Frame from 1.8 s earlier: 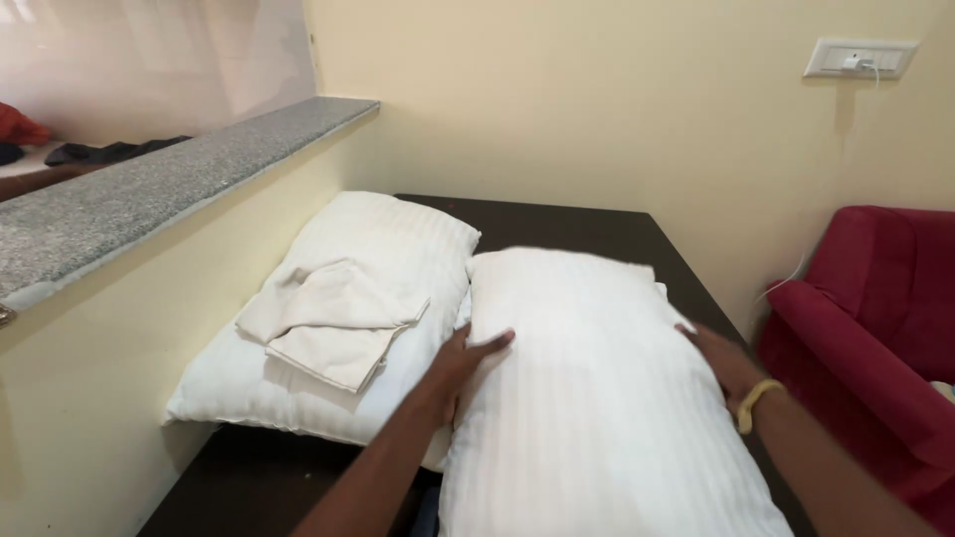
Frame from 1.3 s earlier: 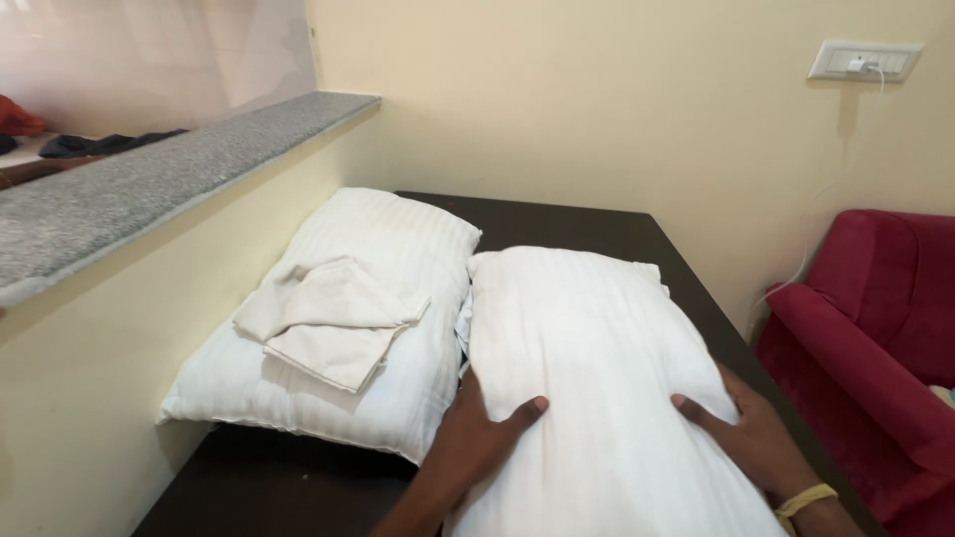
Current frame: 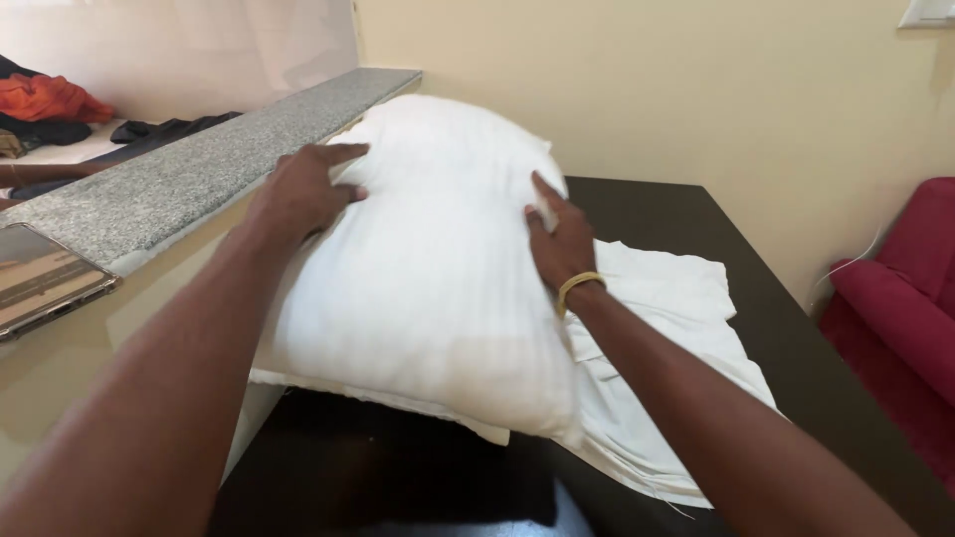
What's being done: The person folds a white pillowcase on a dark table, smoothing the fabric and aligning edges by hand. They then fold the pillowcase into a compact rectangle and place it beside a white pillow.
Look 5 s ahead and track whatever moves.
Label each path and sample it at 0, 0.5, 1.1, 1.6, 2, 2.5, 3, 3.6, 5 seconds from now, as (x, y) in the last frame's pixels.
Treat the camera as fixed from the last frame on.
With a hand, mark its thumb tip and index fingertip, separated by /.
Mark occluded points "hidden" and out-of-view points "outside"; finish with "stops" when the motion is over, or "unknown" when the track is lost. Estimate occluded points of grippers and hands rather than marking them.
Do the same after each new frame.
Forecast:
white striped pillow: (433, 254) (414, 267) (409, 265) (384, 271) stops
white pillowcase: (664, 343) (664, 343) (664, 343) (639, 344) (648, 338) (652, 306) (676, 315) (691, 326) (692, 345)
left hand: (370, 198)/(367, 150) (425, 194)/(386, 176) (426, 225)/(370, 189) (460, 218)/(455, 162) (668, 422)/(648, 362) (626, 363)/(619, 336) (599, 379)/(595, 352) (659, 416)/(647, 392) (674, 434)/(620, 365)
right hand: (532, 205)/(539, 170) (451, 246)/(486, 203) (546, 304)/(552, 278) (697, 407)/(705, 356) (707, 400)/(708, 366) (730, 346)/(731, 326) (793, 396)/(792, 379) (793, 409)/(833, 427) (856, 393)/(863, 392)

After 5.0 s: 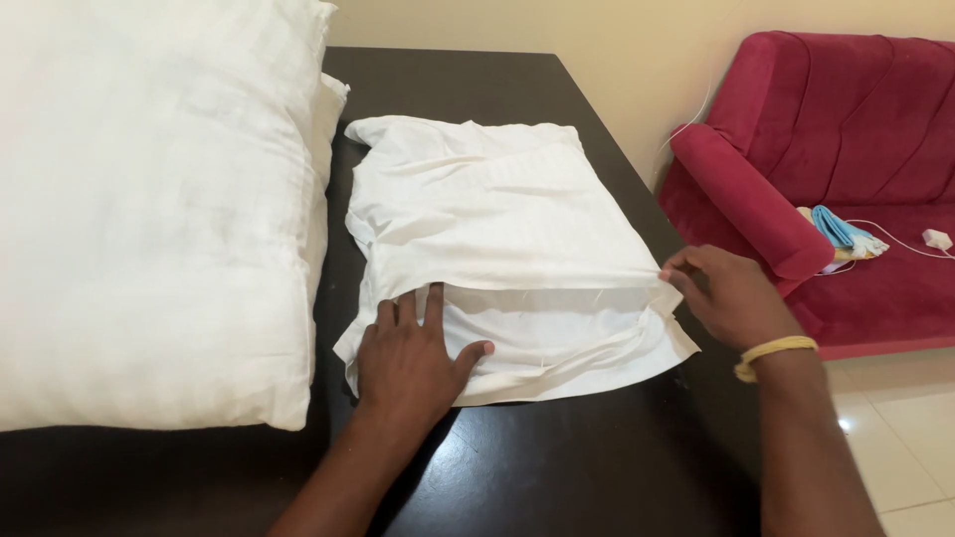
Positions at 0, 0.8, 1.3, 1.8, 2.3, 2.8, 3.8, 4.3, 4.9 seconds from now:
white pillowcase: (492, 246) (496, 243) (494, 246) (493, 248) (503, 249) (499, 258) (488, 270) stops
left hand: (489, 349)/(433, 279) (467, 371)/(431, 276) (400, 352)/(419, 286) (464, 344)/(441, 254) (376, 373)/(401, 311) (389, 403)/(372, 332) (370, 418)/(352, 345) (362, 410)/(345, 364) (386, 433)/(406, 377)
right hand: (664, 275)/(671, 272) (683, 299)/(689, 284) (675, 305)/(693, 310) (508, 355)/(506, 339) (523, 335)/(524, 336) (519, 334)/(524, 327) (525, 326)/(532, 325) (519, 368)/(508, 357) (494, 367)/(500, 347)

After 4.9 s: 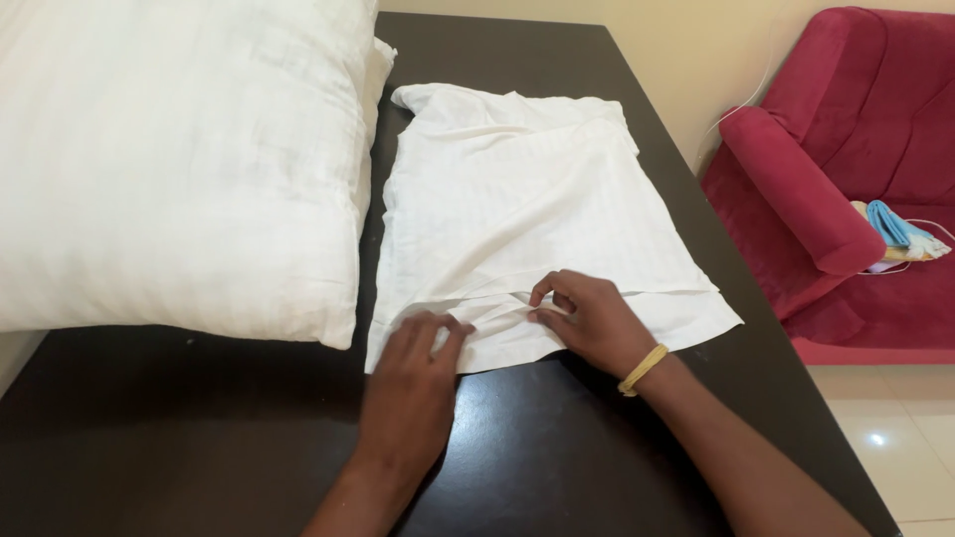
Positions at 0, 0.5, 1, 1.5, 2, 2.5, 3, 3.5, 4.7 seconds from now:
white pillowcase: (530, 221) (512, 220) (520, 227) (524, 223) (533, 227) (534, 220) (531, 227) (542, 232) (550, 232)
left hand: (425, 366)/(447, 318) (464, 348)/(456, 327) (662, 377)/(648, 324) (591, 360)/(617, 347) (593, 353)/(619, 327) (461, 331)/(475, 286) (445, 312)/(446, 290) (406, 334)/(418, 312) (523, 387)/(493, 323)
right hand: (527, 321)/(533, 303) (621, 296)/(622, 264) (635, 289)/(634, 283) (658, 273)/(664, 265) (673, 290)/(678, 275) (706, 290)/(717, 235) (708, 294)/(714, 271) (731, 299)/(714, 260) (550, 314)/(554, 310)

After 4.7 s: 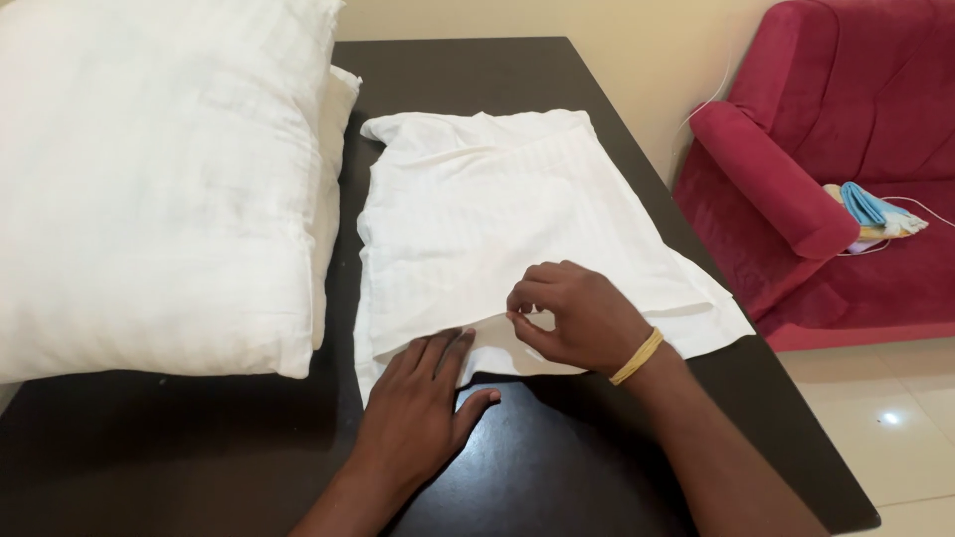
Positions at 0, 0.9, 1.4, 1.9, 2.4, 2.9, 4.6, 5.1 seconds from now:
white pillowcase: (510, 242) (508, 248) (511, 253) (517, 258) (525, 283) (523, 300) (506, 292) (513, 276)
left hand: (496, 395)/(464, 335) (404, 367)/(421, 341) (469, 355)/(465, 340) (535, 362)/(522, 294) (552, 407)/(538, 321) (555, 393)/(519, 317) unknown
right hand: (517, 322)/(520, 318) (522, 351)/(527, 331) (533, 307)/(536, 291) (541, 331)/(548, 272) (570, 303)/(610, 260) (575, 298)/(584, 258) (603, 157)/(598, 150) (581, 155)/(591, 135)

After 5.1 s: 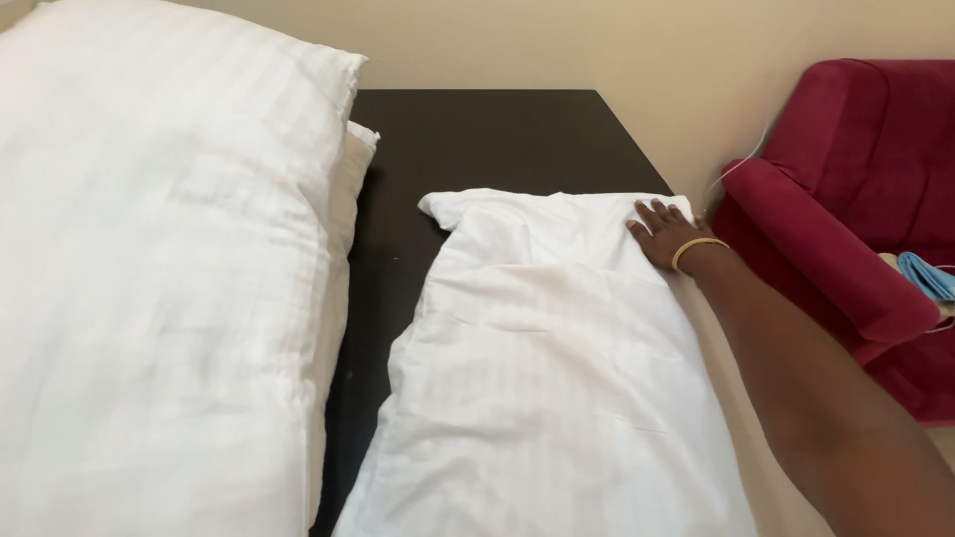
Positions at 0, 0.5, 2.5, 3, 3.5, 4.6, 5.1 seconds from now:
white pillowcase: (560, 373) (574, 378) (548, 329) (557, 336) (568, 336) stops
right hand: (629, 228)/(637, 204) (509, 257)/(514, 244) (402, 232)/(405, 201) (473, 222)/(479, 210) (583, 261)/(597, 229) (555, 262)/(574, 224) (612, 251)/(631, 221)

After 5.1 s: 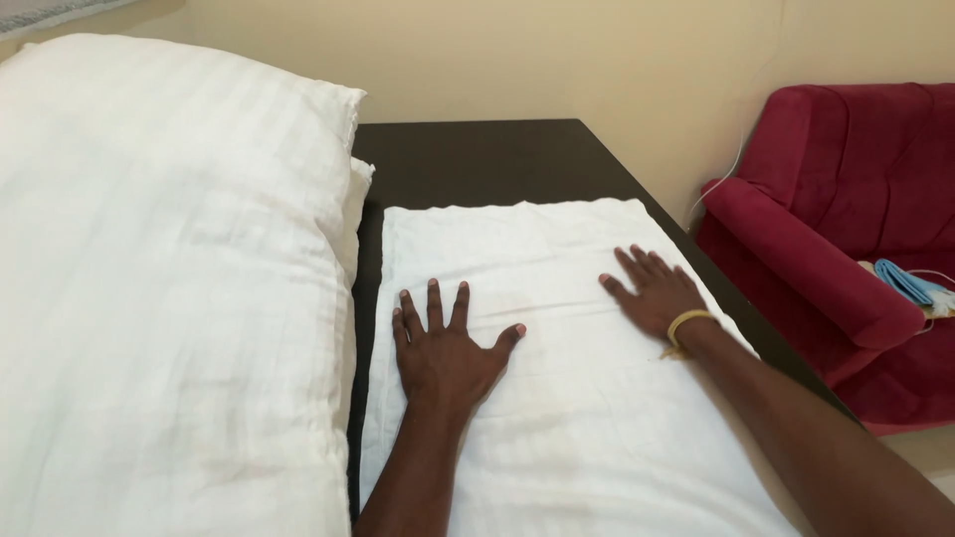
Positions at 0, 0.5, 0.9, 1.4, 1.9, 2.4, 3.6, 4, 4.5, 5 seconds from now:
left hand: (522, 330)/(459, 285) (500, 322)/(449, 284) (571, 383)/(528, 329) (548, 461)/(478, 392) (592, 438)/(532, 365) (604, 458)/(572, 385) outside (610, 531)/(581, 458) outside/(521, 421) outside/(556, 435)
right hand: (601, 282)/(616, 251) (571, 351)/(574, 303) (590, 368)/(589, 317) (634, 416)/(643, 354) (599, 396)/(608, 338) (601, 401)/(599, 345) (644, 417)/(646, 360) (633, 430)/(637, 357) (664, 396)/(669, 344) (609, 451)/(608, 377)

